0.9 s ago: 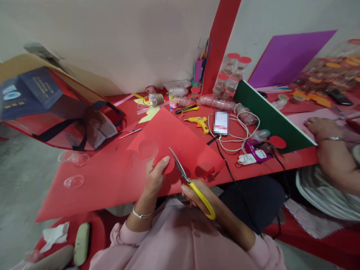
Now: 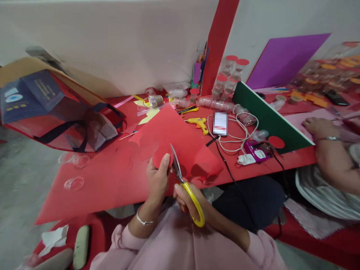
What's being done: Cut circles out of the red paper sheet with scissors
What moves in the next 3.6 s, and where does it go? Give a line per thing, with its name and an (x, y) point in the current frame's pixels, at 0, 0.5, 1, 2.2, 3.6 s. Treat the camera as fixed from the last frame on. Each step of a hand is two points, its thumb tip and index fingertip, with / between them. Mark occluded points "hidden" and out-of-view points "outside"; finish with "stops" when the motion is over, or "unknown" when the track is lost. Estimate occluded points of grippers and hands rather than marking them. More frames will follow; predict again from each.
red paper sheet with cutouts: (173, 144) (170, 151) stops
right hand: (176, 184)/(177, 200) (170, 186)/(167, 202) (174, 182)/(170, 198) (172, 183)/(174, 199) (173, 183)/(175, 199)

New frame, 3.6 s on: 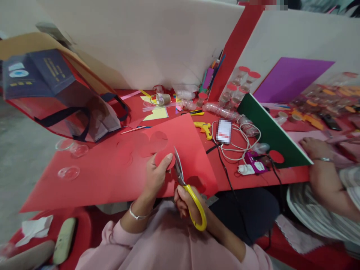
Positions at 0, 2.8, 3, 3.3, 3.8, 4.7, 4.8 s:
yellow-handled scissors: (185, 187) hidden (192, 170) (192, 169) (188, 164) (184, 156) (185, 156)
red paper sheet with cutouts: (179, 151) hidden (189, 154) (190, 154) (188, 149) (182, 146) (182, 146)
red paper circle: (165, 160) (186, 137) (184, 138) (183, 140) (177, 138) (171, 137) (171, 137)
left hand: (170, 155)/(170, 161) (172, 150)/(171, 146) (186, 134)/(181, 138) (191, 138)/(184, 142) (183, 134)/(178, 138) (178, 131)/(174, 134) (177, 131)/(174, 134)

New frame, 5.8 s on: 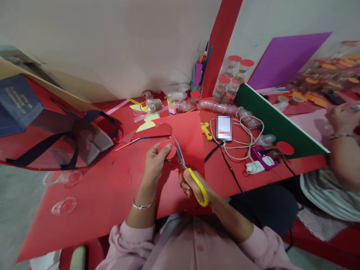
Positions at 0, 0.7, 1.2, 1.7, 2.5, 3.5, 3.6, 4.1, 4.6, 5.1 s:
yellow-handled scissors: (187, 170) (188, 170) (188, 170) (189, 170) (191, 171) (192, 171) (191, 170) (189, 170) (189, 167) (184, 158)
red paper sheet with cutouts: (181, 158) (182, 159) (181, 159) (181, 159) (181, 162) (182, 162) (181, 162) (180, 162) (179, 161) (172, 159)
left hand: (173, 144)/(170, 145) (172, 145)/(170, 145) (172, 145)/(170, 146) (172, 145)/(170, 145) (174, 147)/(172, 150) (167, 140)/(163, 147) (165, 140)/(160, 146) (174, 145)/(170, 152) (173, 144)/(172, 153) (166, 140)/(166, 149)
right hand: (185, 170)/(181, 183) (185, 171)/(183, 184) (186, 171)/(184, 185) (187, 171)/(185, 185) (190, 172)/(191, 186) (189, 173)/(190, 186) (187, 173)/(188, 185) (184, 173)/(186, 185) (185, 169)/(186, 181) (184, 158)/(182, 172)

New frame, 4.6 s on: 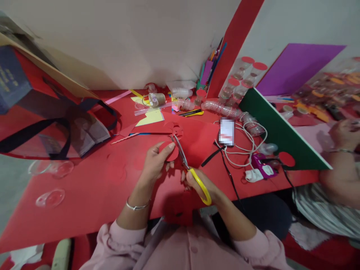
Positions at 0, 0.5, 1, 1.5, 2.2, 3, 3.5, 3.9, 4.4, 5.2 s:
yellow-handled scissors: (190, 170) (185, 160) (187, 159) (189, 160) stops
red paper sheet with cutouts: (180, 163) (173, 160) (176, 160) (177, 163) stops
left hand: (176, 144)/(173, 153) (169, 139)/(167, 148) (172, 141)/(170, 149) (173, 142)/(171, 150) (172, 143)/(170, 150) (171, 144)/(169, 149) stops
right hand: (186, 172)/(185, 184) (186, 160)/(181, 174) (187, 161)/(184, 174) (188, 160)/(185, 174) (189, 161)/(186, 174) (189, 161)/(189, 175) (190, 163)/(190, 176) stops

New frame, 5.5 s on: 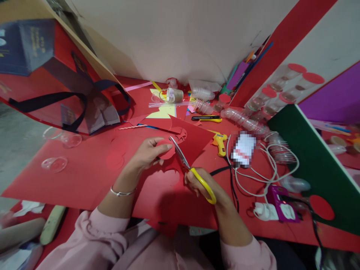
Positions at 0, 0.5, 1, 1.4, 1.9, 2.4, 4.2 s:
yellow-handled scissors: (190, 170) (189, 169) (190, 169) (190, 169) (190, 168) (192, 166) (236, 186)
red paper sheet with cutouts: (175, 167) (175, 167) (176, 167) (175, 167) (172, 180) stops
red paper circle: (166, 149) (166, 150) (166, 149) (166, 148) (166, 148) (168, 151) (204, 181)
left hand: (174, 146)/(168, 149) (173, 147)/(167, 151) (174, 147)/(168, 150) (175, 146)/(168, 148) (175, 146)/(168, 148) (177, 148)/(167, 153) (210, 180)/(203, 178)
right hand: (188, 172)/(190, 187) (187, 171)/(188, 186) (188, 172)/(190, 187) (187, 172)/(188, 186) (188, 171)/(190, 186) (188, 168)/(188, 180) (216, 181)/(216, 180)

